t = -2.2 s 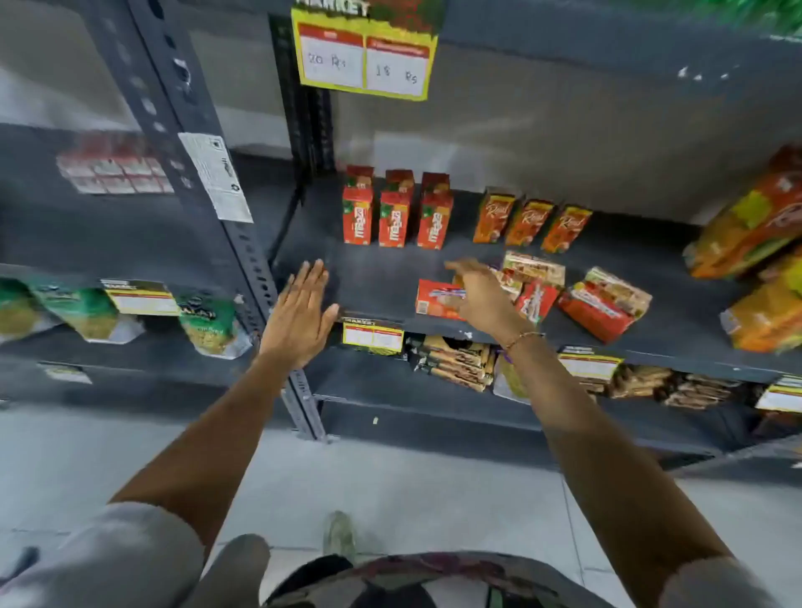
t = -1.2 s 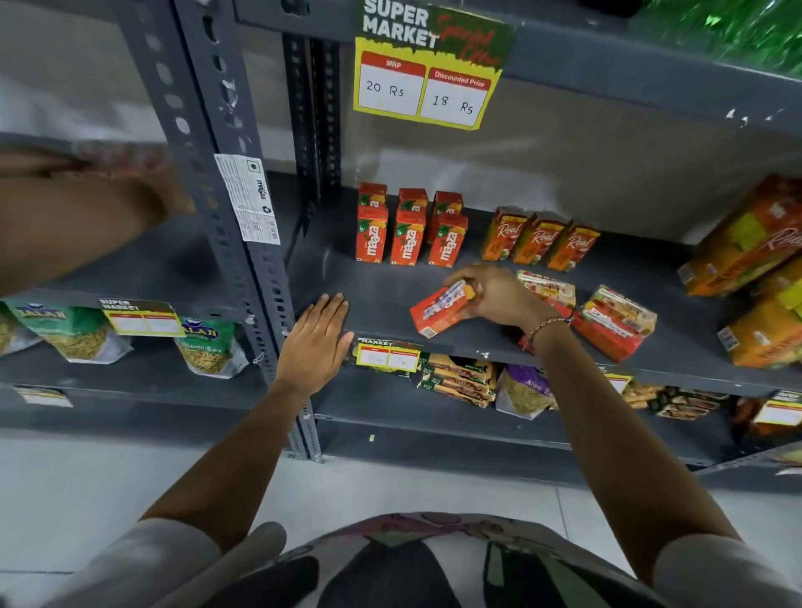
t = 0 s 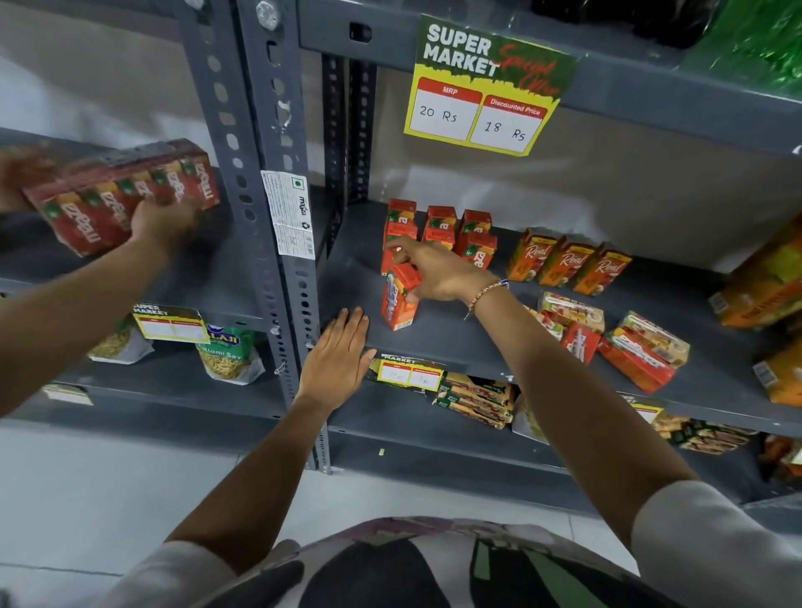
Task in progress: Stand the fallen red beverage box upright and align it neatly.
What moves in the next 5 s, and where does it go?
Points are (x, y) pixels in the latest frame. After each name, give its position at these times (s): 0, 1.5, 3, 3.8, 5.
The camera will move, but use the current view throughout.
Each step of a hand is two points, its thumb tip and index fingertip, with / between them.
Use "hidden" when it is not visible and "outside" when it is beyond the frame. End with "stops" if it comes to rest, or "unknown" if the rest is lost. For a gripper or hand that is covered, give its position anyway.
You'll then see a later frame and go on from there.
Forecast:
small red Maaza juice box: (580, 342) (580, 342) (471, 328) (438, 309) (448, 311)
left hand: (370, 344)/(356, 327) (466, 377)/(448, 348) (378, 359)/(356, 327) (369, 354)/(355, 327) (368, 353)/(354, 328)
right hand: (408, 301)/(390, 244) (606, 336)/(606, 368) (499, 332)/(470, 302) (452, 305)/(419, 289) (462, 311)/(436, 274)

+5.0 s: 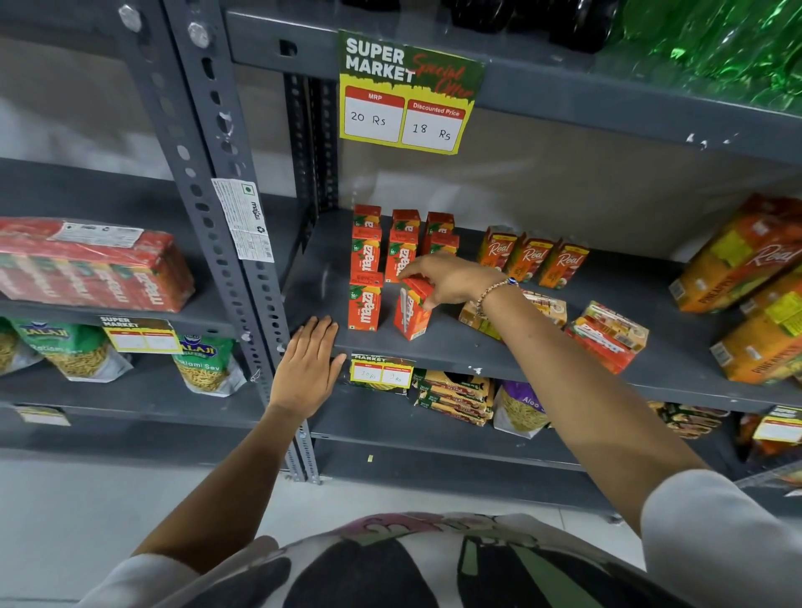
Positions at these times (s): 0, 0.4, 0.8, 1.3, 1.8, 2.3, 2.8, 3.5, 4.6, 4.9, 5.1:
small red Maaza juice box: (600, 346) (600, 346) (600, 346) (600, 346) (600, 346) (598, 347) (484, 323) (455, 318) (452, 322) stops
left hand: (339, 354)/(325, 330) (339, 352)/(325, 327) (339, 352)/(325, 328) (408, 387)/(397, 354) (469, 376)/(452, 346) (463, 378)/(446, 347) (387, 374)/(362, 345) (339, 352)/(329, 328) stops
right hand: (426, 307)/(400, 273) (393, 299)/(416, 286) (389, 277)/(416, 278) (495, 268)/(503, 294) (652, 327)/(640, 328) (583, 347)/(603, 331) (463, 318)/(503, 310) (438, 308)/(473, 301) (471, 317)/(439, 286) (449, 319)/(451, 285) (441, 310)/(462, 301)

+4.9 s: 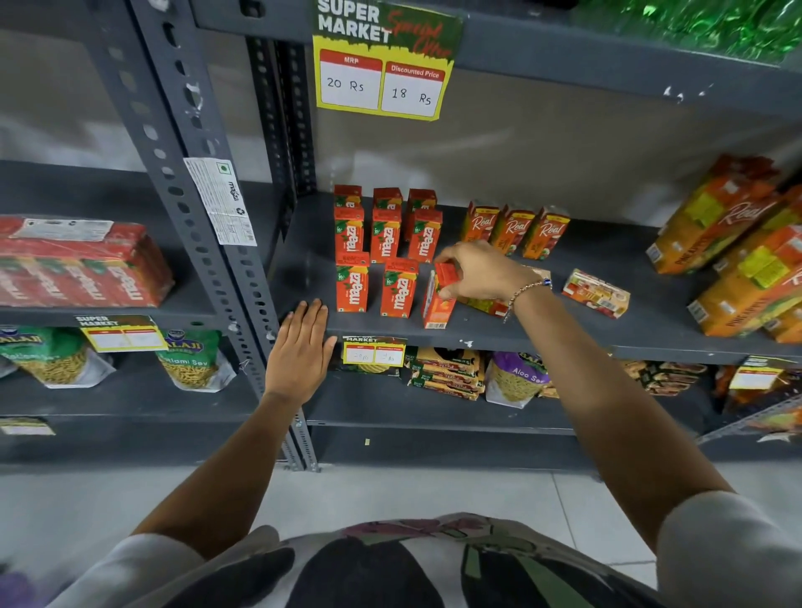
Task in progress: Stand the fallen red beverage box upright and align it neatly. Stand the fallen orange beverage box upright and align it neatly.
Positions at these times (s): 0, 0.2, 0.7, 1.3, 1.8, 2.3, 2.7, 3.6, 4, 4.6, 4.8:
small orange Real juice box: (597, 293) (597, 293) (597, 293) (597, 293) (597, 293) (591, 285) (611, 273) (609, 294) (616, 293) (642, 296) (650, 297)
left hand: (329, 337)/(316, 313) (328, 335)/(316, 312) (329, 336)/(317, 313) (366, 361)/(357, 324) (491, 356)/(480, 325) (493, 344)/(473, 320) stops
right hand: (438, 294)/(438, 260) (429, 285)/(450, 274) (415, 265)/(441, 274) (472, 246)/(485, 275) (614, 287)/(604, 292) (581, 298)/(591, 281) (580, 278)/(611, 273) (625, 290)/(577, 272) (595, 293)/(583, 269) (586, 269)/(625, 276) (588, 267)/(631, 278)

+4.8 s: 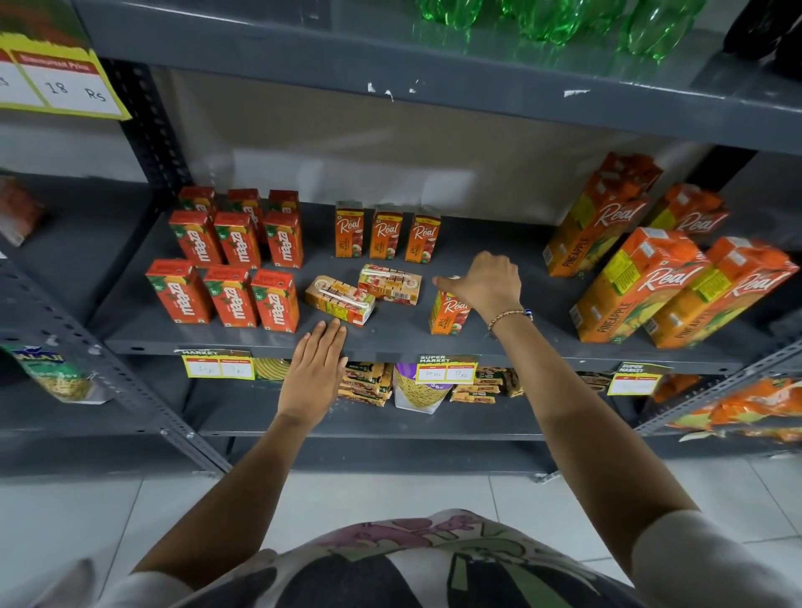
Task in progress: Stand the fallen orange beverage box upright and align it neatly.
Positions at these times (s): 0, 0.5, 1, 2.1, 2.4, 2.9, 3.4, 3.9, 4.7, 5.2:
small orange Real juice box: (390, 285) (390, 285) (373, 281) (402, 308) (402, 309) (405, 307) (418, 306) (412, 312) (415, 298) (415, 298)
right hand: (432, 274)/(472, 285) (395, 241)/(394, 244) (375, 286)/(366, 257) (392, 292)/(410, 278) (387, 283)/(418, 277) (441, 283)/(391, 273) (405, 302)/(412, 271) (397, 284)/(424, 272) (366, 245)/(399, 249) (343, 308)/(350, 285)

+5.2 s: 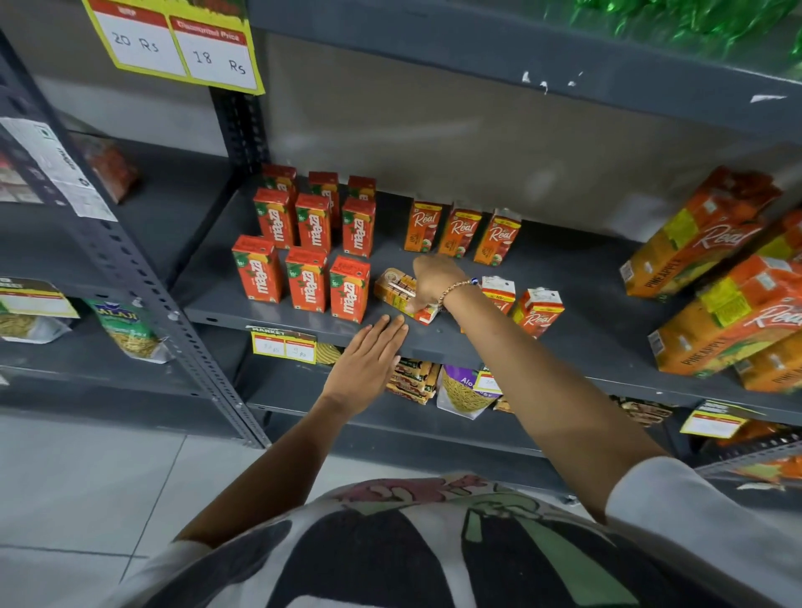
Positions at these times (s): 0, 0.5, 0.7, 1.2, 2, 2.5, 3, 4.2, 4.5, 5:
small orange Real juice box: (405, 295) (410, 292) (418, 290) (430, 301) (429, 297) (425, 283) (425, 290) (429, 299) stops
right hand: (413, 304)/(422, 281) (388, 300)/(405, 284) (400, 297)/(419, 273) (411, 294)/(450, 289) (436, 268)/(456, 266) (407, 299)/(438, 276) (428, 316)/(454, 282) (458, 289)/(435, 279) (453, 285)/(402, 252) (452, 288)/(417, 259)

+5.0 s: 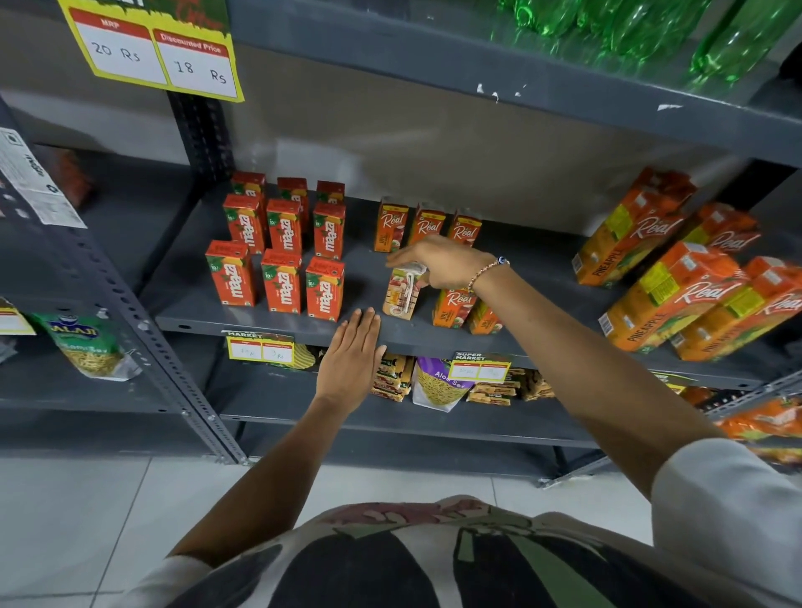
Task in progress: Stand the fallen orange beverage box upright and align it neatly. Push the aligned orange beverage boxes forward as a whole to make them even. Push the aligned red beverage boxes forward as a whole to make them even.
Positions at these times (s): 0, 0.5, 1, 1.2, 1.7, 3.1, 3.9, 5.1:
small orange Real juice box: (489, 315) (489, 315) (489, 315) (489, 315) (497, 306) (474, 318) (477, 318) (461, 315)
small orange Real juice box: (455, 302) (455, 302) (455, 302) (455, 302) (455, 302) (442, 314) (444, 315) (434, 313)
small orange Real juice box: (403, 291) (403, 291) (405, 298) (405, 298) (406, 294) (406, 311) stops
left hand: (379, 345)/(368, 320) (373, 345)/(369, 319) (377, 343)/(370, 320) (400, 333)/(383, 294) (421, 311)/(401, 284) (428, 335)/(425, 310) (436, 322)/(413, 273) (267, 298)/(263, 272)
right hand: (423, 283)/(389, 257) (405, 290)/(403, 263) (376, 266)/(417, 265) (385, 249)/(432, 260) (488, 322)/(492, 296) (446, 336)/(450, 311) (466, 322)/(465, 286) (299, 294)/(311, 278)

